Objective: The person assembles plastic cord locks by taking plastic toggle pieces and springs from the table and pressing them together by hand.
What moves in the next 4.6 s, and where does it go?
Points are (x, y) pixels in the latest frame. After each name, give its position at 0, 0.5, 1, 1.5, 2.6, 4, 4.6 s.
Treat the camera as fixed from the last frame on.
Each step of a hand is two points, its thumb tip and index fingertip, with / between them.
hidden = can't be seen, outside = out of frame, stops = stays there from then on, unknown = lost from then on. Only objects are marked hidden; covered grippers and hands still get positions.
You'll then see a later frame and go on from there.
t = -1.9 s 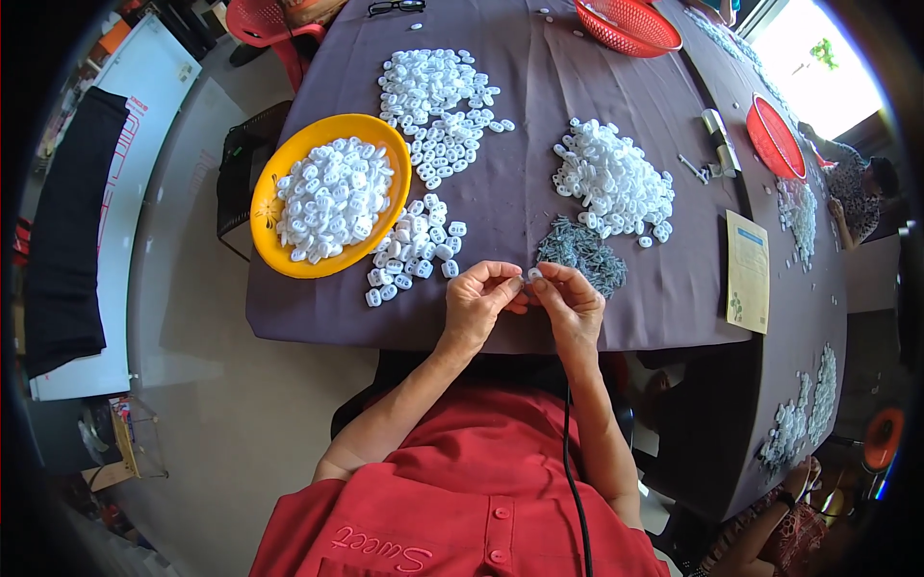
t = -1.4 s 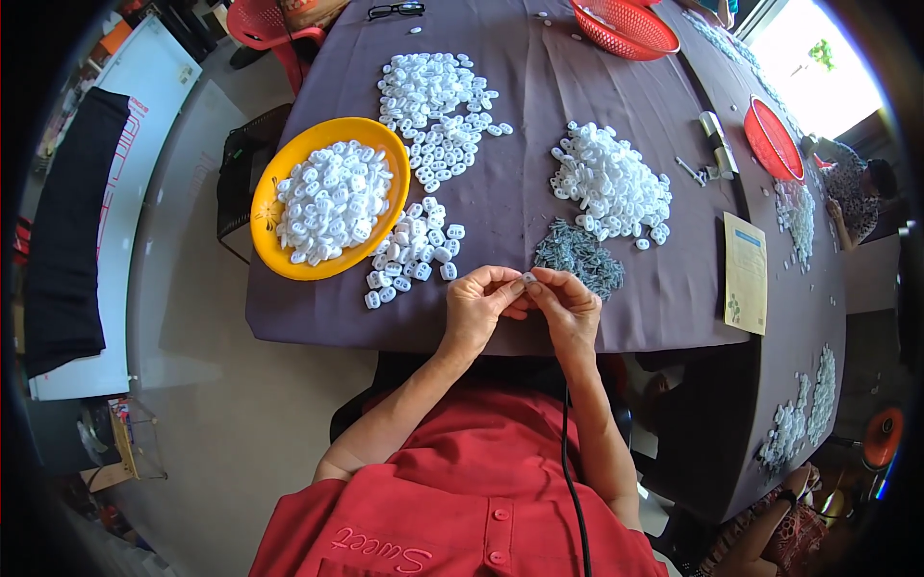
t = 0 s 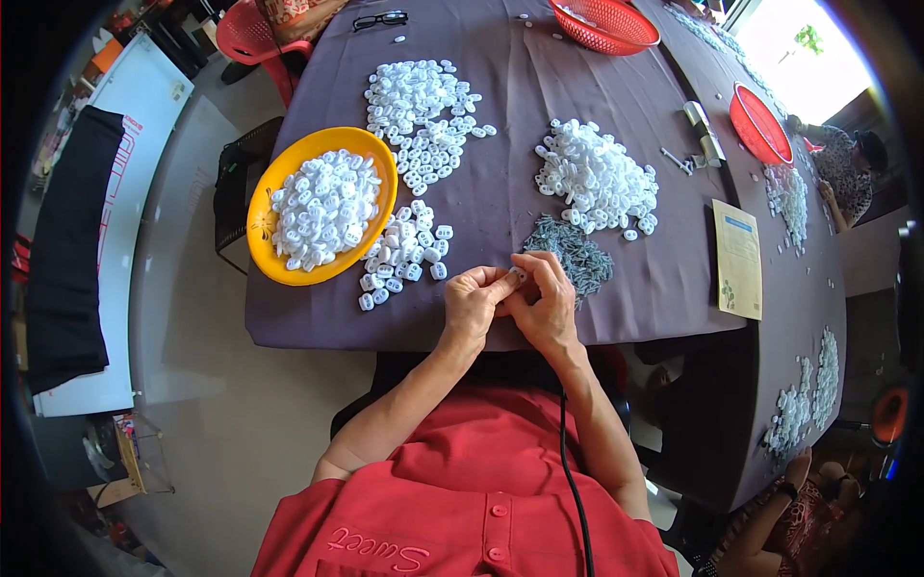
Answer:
right hand: (517, 282)/(517, 258) (506, 289)/(510, 264) (505, 290)/(508, 270) (503, 292)/(505, 271) stops

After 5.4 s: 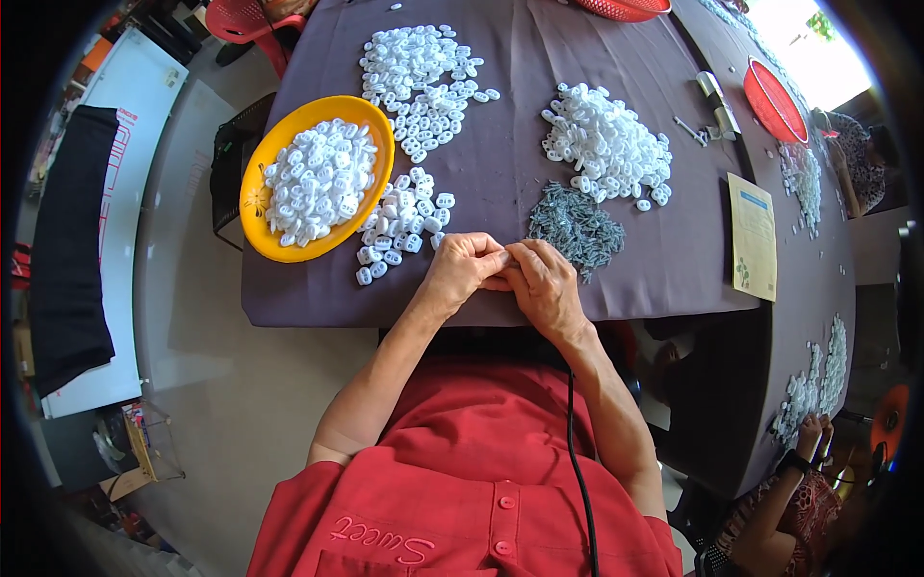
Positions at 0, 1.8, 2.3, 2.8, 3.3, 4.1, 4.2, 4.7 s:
white plastic cord lock body: hidden (511, 258) (513, 262) (492, 249) (450, 243) stops
left hand: (506, 250)/(511, 261) (502, 247)/(511, 253) (506, 253)/(512, 259) (483, 236)/(491, 244) (450, 234)/(451, 236) (531, 245)/(529, 242) (530, 247)/(527, 246) (525, 251)/(523, 248)
right hand: (510, 267)/(513, 249) (517, 275)/(524, 246) (516, 269)/(519, 248) (511, 290)/(522, 272) (511, 285)/(516, 275) (591, 263)/(589, 257) (590, 264)/(589, 258) (543, 261)/(540, 251)

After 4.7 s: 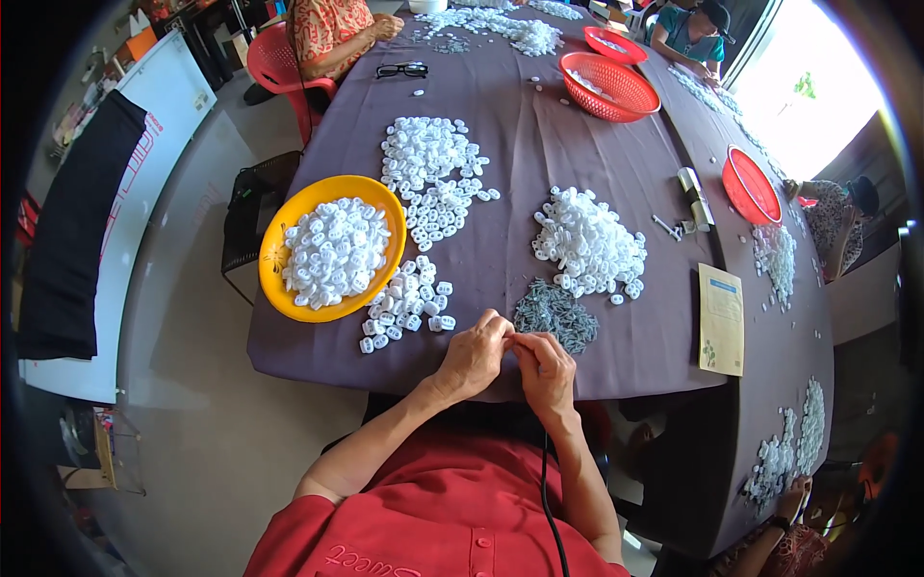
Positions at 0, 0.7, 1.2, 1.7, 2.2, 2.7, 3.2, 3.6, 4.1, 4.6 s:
small white toggle plunger: hidden hidden hidden (524, 320) (514, 334) (504, 348) (505, 349) (501, 350) hidden hidden
small metal spring: hidden hidden hidden (596, 322) (555, 335) (509, 347) (509, 348) (507, 349) (508, 343) (510, 336)
left hand: (508, 337)/(506, 333) (524, 254)/(526, 248) (527, 245)/(532, 233) (519, 313)/(521, 309) (517, 347)/(520, 346) (501, 342)/(503, 344) (503, 345)/(505, 346) (502, 346)/(504, 347) (502, 345)/(503, 349) (504, 337)/(502, 337)
right hand: (522, 346)/(520, 338) (614, 322)/(609, 330) (605, 321)/(605, 330) (599, 325)/(599, 325) (526, 345)/(526, 347) (518, 344)/(514, 344) (518, 345)/(513, 345) unknown

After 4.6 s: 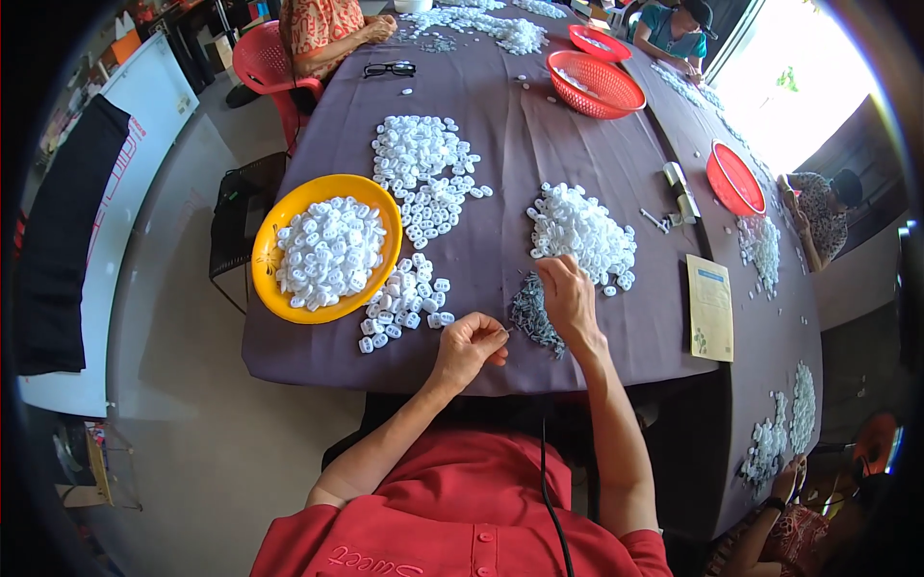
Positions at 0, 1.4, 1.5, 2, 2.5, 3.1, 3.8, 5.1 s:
right hand: (543, 273)/(537, 267) (515, 330)/(514, 319) (519, 328)/(517, 320) (519, 327)/(512, 319) (513, 330)/(508, 320) (506, 332)/(505, 320) (504, 336)/(506, 314) (497, 346)/(498, 320)

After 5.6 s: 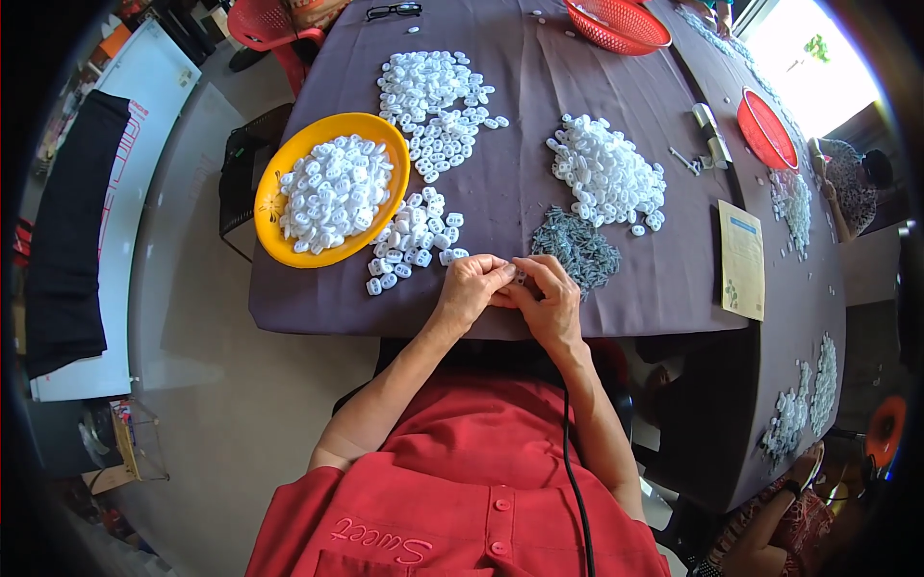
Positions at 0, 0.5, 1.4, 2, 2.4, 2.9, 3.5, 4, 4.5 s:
white plastic cord lock body: (520, 276) (516, 275) (511, 275) (481, 278) (462, 266) stops
left hand: (512, 263)/(518, 271) (510, 266)/(516, 274) (504, 267)/(509, 275) (477, 273)/(473, 282) (455, 260)/(442, 270) (516, 274)/(500, 279) (568, 285)/(575, 276) stops
right hand: (515, 285)/(517, 260) (517, 284)/(516, 265) (511, 285)/(515, 261) (608, 275)/(605, 267) (586, 298)/(587, 290) (582, 292)/(584, 287) (582, 290)/(585, 286) (587, 283)/(591, 281) (587, 284)/(593, 282)

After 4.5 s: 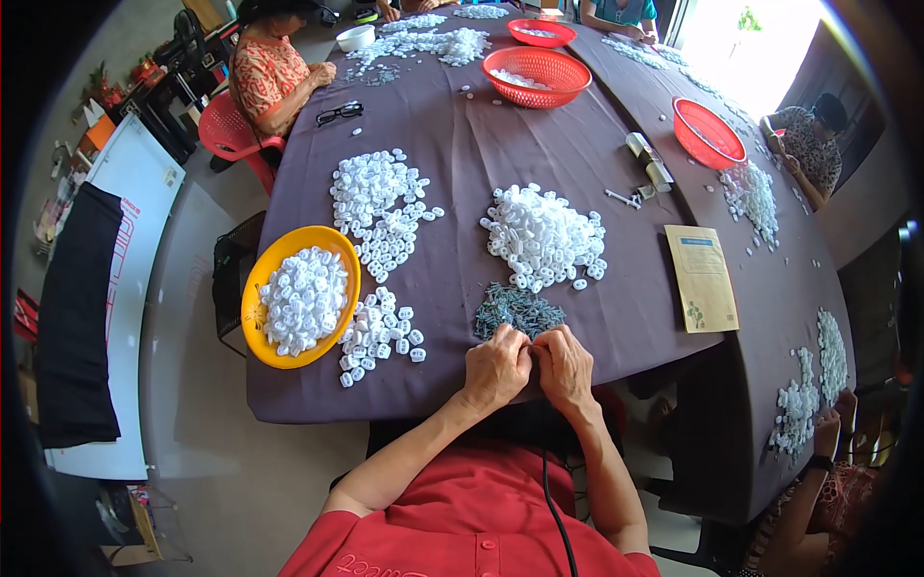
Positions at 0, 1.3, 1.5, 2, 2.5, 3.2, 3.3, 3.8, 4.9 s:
left hand: (526, 346)/(524, 345) outside unknown
right hand: (539, 346)/(543, 343) outside unknown

